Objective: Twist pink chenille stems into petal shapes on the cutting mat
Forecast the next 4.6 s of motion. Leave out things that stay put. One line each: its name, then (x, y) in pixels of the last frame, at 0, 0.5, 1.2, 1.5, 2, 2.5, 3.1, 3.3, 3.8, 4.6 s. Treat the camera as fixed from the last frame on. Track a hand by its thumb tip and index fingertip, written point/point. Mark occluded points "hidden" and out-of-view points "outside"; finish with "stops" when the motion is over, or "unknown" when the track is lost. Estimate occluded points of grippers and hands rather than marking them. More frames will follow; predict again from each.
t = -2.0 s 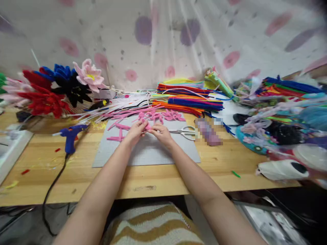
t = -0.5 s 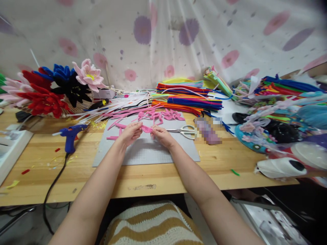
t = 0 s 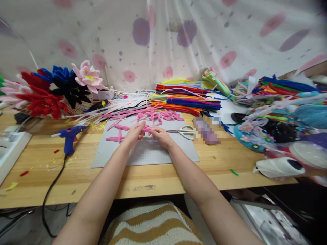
pink chenille petal: (147, 129) (144, 125) (143, 124) (141, 124) (126, 104) (134, 118) (125, 118) (123, 119) (139, 123) hidden
bunch of pink chenille petals: (154, 116) (154, 116) (154, 116) (154, 116) (154, 116) (154, 116) (154, 116) (156, 114) (147, 117) (150, 117)
left hand: (147, 123)/(144, 131) (152, 123)/(149, 128) (147, 122)/(147, 125) (146, 131)/(148, 130) (132, 108)/(131, 113) (137, 120)/(136, 121) (128, 123)/(129, 126) (130, 123)/(129, 127) (143, 123)/(144, 123) (154, 125)/(150, 120)
right hand: (150, 130)/(149, 136) (148, 131)/(146, 135) (145, 133)/(145, 137) (143, 135)/(143, 137) (154, 127)/(152, 127) (156, 126)/(154, 127) (144, 119)/(142, 117) (145, 119)/(144, 119) (145, 131)/(141, 128) (156, 125)/(154, 120)

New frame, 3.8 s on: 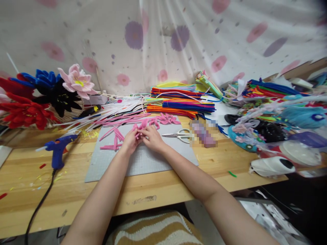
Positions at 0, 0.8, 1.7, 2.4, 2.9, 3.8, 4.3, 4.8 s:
bunch of pink chenille petals: (145, 125) (148, 123) hidden (128, 130) (130, 129) (140, 134) (159, 122) (164, 113)
left hand: (140, 129)/(141, 129) (151, 130)/(146, 125) unknown
right hand: (142, 137)/(137, 134) (153, 130)/(150, 124) (175, 121)/(173, 115) (172, 117)/(167, 114) (166, 121)/(163, 119) (142, 138)/(142, 138) (160, 126)/(159, 127) (168, 115)/(168, 115)

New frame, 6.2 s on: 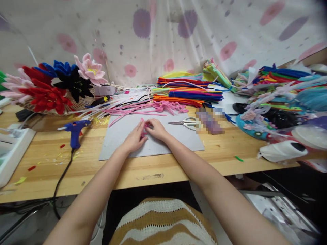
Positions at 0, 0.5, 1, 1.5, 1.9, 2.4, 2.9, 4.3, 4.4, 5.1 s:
left hand: (146, 138)/(145, 122) (131, 134)/(131, 120) (130, 135)/(134, 122) (131, 136)/(129, 115) (132, 136)/(132, 122) (138, 135)/(140, 127) (143, 137)/(144, 128) (128, 119)/(127, 112) (130, 118)/(132, 111) (134, 121)/(135, 115)
right hand: (147, 127)/(146, 125) (153, 124)/(150, 120) (153, 124)/(150, 120) (148, 126)/(148, 122) (148, 130)/(146, 122) (151, 127)/(147, 123) (152, 125)/(149, 121) (157, 113)/(154, 112) (157, 113)/(154, 113) (155, 119)/(153, 117)

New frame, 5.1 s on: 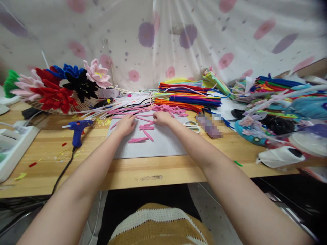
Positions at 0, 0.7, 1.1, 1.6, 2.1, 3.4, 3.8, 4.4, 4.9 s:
white-handled scissors: (189, 125) (189, 125) (189, 125) (189, 125) (189, 125) (184, 127) (167, 118) (145, 122) (149, 119)
pink chenille stem: (144, 118) (146, 113) (145, 106) (141, 115) (142, 116) (136, 125) (132, 122) (136, 120) (139, 120)
left hand: (135, 123)/(136, 117) (131, 116)/(130, 110) (133, 115)/(137, 117) (141, 121)/(143, 123) (143, 123)/(144, 128) (130, 130)/(130, 135) (127, 129)/(128, 133) (132, 126)/(132, 129) (133, 128)/(136, 131)
right hand: (155, 121)/(154, 119) (162, 107)/(161, 109) (153, 112)/(155, 113) (141, 123)/(144, 125) (140, 124)/(145, 124) (186, 128)/(187, 127) (165, 117)/(165, 122) (149, 113)/(138, 127) (154, 110)/(143, 121)

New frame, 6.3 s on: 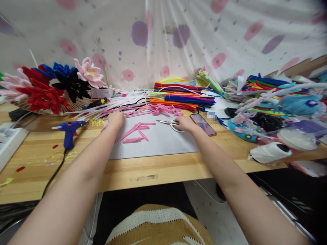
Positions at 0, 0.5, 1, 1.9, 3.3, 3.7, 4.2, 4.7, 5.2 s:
white-handled scissors: (171, 123) (165, 122) (165, 122) (165, 122) (172, 124) (160, 116) (142, 122) (146, 121) (156, 111)
pink chenille stem: (133, 114) (137, 107) (138, 103) (138, 109) (133, 123) (128, 120) (131, 120) (135, 121) (131, 120)
left hand: (121, 116)/(123, 117) (122, 107)/(124, 107) (127, 113)/(131, 114) (139, 121)/(142, 123) (125, 130)/(126, 133) (122, 127)/(123, 130) (124, 127)/(126, 129) (129, 129)/(131, 131) (124, 130)/(127, 131)
right hand: (175, 127)/(174, 125) (158, 115)/(159, 106) (147, 105)/(148, 109) (138, 111)/(140, 112) (176, 127)/(176, 122) (157, 118)/(157, 122) (146, 112)/(137, 127) (150, 112)/(138, 125) (158, 102)/(152, 114)

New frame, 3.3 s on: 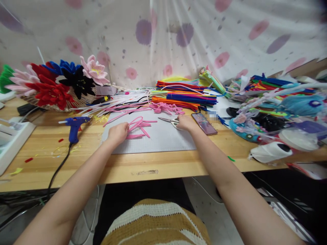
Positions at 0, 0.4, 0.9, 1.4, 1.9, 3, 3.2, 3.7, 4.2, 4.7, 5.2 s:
white-handled scissors: (173, 122) (161, 113) (144, 118) (148, 118) (158, 109) (177, 122) stops
pink chenille stem: (135, 120) (131, 117) (133, 117) (138, 118) (133, 117) (135, 119) (139, 119) (143, 118) (142, 118) (141, 118) (144, 123)
left hand: (127, 127)/(128, 130) (125, 124)/(126, 127) (126, 123)/(128, 126) (131, 126)/(133, 128) (126, 126)/(129, 127) (127, 121)/(129, 118) (136, 122)/(138, 120) (144, 125)/(147, 126) (145, 125)/(149, 126) (144, 125)/(148, 125) (147, 128)/(148, 130)
right hand: (177, 125)/(177, 121) (159, 115)/(159, 120) (149, 110)/(139, 124) (152, 109)/(140, 122) (160, 100)/(154, 112) (156, 115)/(155, 112) (141, 119)/(140, 118) (142, 114)/(147, 116) (141, 112)/(145, 115) (142, 113)/(145, 116) (142, 114)/(146, 118)

